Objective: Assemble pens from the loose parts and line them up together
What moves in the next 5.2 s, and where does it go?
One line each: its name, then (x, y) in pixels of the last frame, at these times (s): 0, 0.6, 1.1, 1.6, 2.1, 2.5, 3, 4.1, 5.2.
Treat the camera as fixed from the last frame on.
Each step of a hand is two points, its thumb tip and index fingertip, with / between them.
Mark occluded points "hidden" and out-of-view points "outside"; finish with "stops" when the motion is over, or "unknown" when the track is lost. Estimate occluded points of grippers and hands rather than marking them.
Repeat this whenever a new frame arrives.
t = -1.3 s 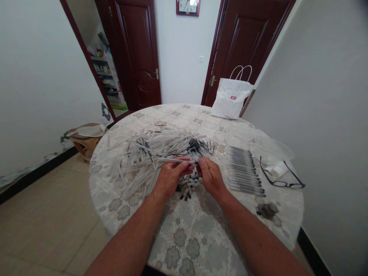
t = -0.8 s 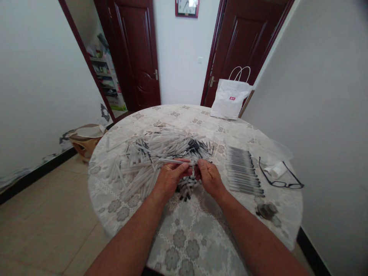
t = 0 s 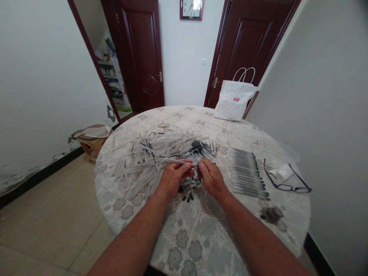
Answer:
translucent pen barrel: (178, 162) (177, 162) (177, 159) (213, 143) (214, 143) (214, 145) (199, 156) (180, 161) (245, 165)
translucent pen cap: hidden hidden hidden hidden hidden (197, 168) (179, 157) hidden hidden
left hand: (191, 164)/(191, 162) (191, 164)/(191, 162) (191, 164)/(192, 164) (200, 182)/(202, 178) (200, 185)/(201, 186) (197, 170)/(197, 167) (179, 157)/(179, 154) (169, 153)/(169, 150) (186, 159)/(187, 160)
right hand: (201, 165)/(199, 173) (200, 166)/(199, 169) (199, 166)/(198, 170) (227, 153)/(226, 149) (229, 153)/(227, 149) (229, 153)/(227, 150) (217, 157)/(214, 156) (193, 173)/(187, 166) (240, 167)/(236, 166)

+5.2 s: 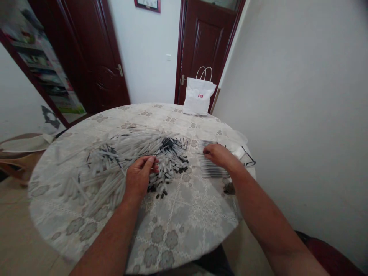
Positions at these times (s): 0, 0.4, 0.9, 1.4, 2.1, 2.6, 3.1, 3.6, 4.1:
thin black pen refill: hidden hidden hidden hidden hidden (175, 157) (176, 156) (179, 150) (171, 158)
left hand: (154, 159)/(156, 159) (147, 158)/(149, 158) (140, 158)/(143, 159) (137, 158)/(142, 159) (156, 161)/(158, 158) (146, 157)/(150, 161) (150, 158)/(151, 160) (145, 157)/(147, 159) (145, 157)/(147, 158)
right hand: (205, 156)/(203, 157) (211, 159)/(210, 158) (180, 166)/(179, 163) (161, 164)/(161, 161) (172, 162)/(171, 162) (181, 163)/(184, 164) (184, 163)/(185, 164) (189, 155)/(189, 161) (187, 157)/(190, 164)

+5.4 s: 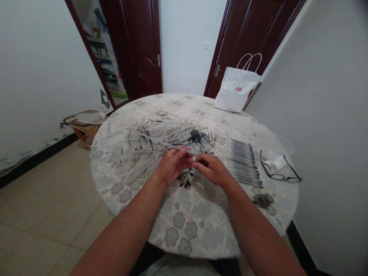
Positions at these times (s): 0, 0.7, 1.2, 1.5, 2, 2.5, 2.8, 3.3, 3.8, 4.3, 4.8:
small black pen tip: hidden hidden (191, 169) (198, 152) (197, 151) (196, 152) (196, 152) hidden hidden hidden hidden
left hand: (188, 152)/(189, 152) (180, 145)/(181, 146) (181, 145)/(182, 146) (184, 148)/(184, 146) (188, 151)/(189, 149) (190, 152)/(190, 150) (190, 152)/(190, 150) (193, 154)/(192, 152) stops
right hand: (196, 162)/(197, 168) (196, 175)/(193, 172) (195, 170)/(194, 169) (199, 155)/(200, 152) (197, 155)/(198, 153) (197, 157)/(196, 155) (197, 156)/(196, 154) (202, 153)/(200, 162) (203, 154)/(200, 163) (202, 155)/(199, 160) (199, 156)/(198, 159)

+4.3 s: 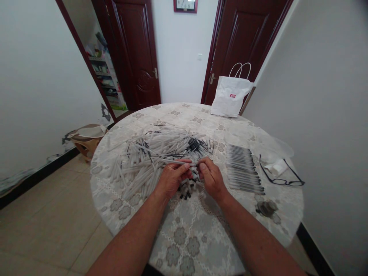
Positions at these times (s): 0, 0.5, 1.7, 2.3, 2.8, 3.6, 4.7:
translucent pen barrel: (177, 162) (178, 161) (180, 159) (182, 159) (185, 159) (243, 167) (242, 167)
left hand: (190, 165)/(191, 163) (190, 165)/(191, 163) (184, 159)/(181, 158) (182, 159)/(183, 158) (184, 160)/(183, 158) (187, 163)/(187, 162) (183, 162)/(183, 161)
right hand: (200, 166)/(198, 170) (198, 166)/(196, 170) (203, 160)/(202, 171) (204, 160)/(202, 173) (201, 162)/(198, 161) (240, 168)/(239, 168) (242, 166)/(240, 165)

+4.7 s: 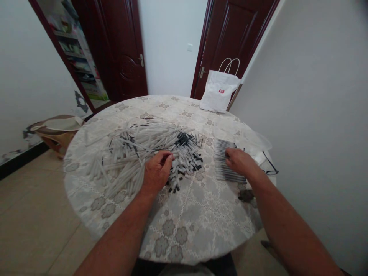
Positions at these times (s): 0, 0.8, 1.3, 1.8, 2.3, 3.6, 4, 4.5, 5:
translucent pen barrel: (228, 159) (200, 166) (196, 171) (194, 168) (189, 168) (231, 160) (226, 159) (227, 159) hidden
translucent pen cap: hidden hidden (187, 169) (172, 154) (177, 158) hidden hidden hidden hidden
left hand: (172, 157)/(172, 156) (181, 163)/(182, 159) (190, 170)/(192, 167) (172, 153)/(172, 150) (178, 157)/(178, 155) (177, 159)/(177, 160) (176, 163)/(177, 162) (171, 160)/(172, 160) (167, 156)/(169, 153)
right hand: (228, 159)/(227, 158) (194, 168)/(194, 169) (190, 173)/(190, 168) (193, 172)/(188, 167) (192, 172)/(188, 166) (235, 163)/(232, 163) (231, 162)/(230, 163) (230, 162)/(230, 164) (184, 183)/(183, 179)

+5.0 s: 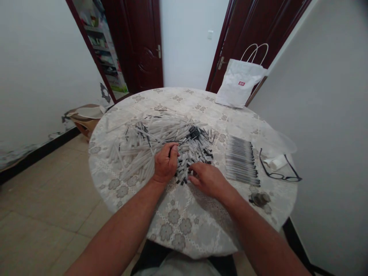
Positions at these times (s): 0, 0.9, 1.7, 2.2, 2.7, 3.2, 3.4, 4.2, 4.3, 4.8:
translucent pen barrel: hidden hidden hidden (147, 178) (147, 178) (163, 160) (157, 155) (141, 152) (141, 152) (169, 158)
thin black pen refill: hidden hidden (194, 155) (200, 149) (199, 149) (201, 145) (197, 149) (185, 158) (183, 157) (187, 161)
left hand: (176, 148)/(178, 146) (182, 152)/(185, 150) (155, 148)/(158, 144) (146, 189)/(144, 185) (147, 189)/(149, 187) (163, 159)/(164, 155) (159, 160)/(159, 151) (143, 151)/(147, 151) (143, 151)/(147, 151) (159, 155)/(163, 155)
right hand: (191, 177)/(191, 173) (189, 171)/(190, 170) (197, 165)/(196, 163) (204, 164)/(205, 163) (206, 161)/(204, 158) (209, 157)/(205, 155) (207, 159)/(202, 157) (204, 164)/(199, 165) (203, 164)/(199, 165) (200, 167)/(198, 164)

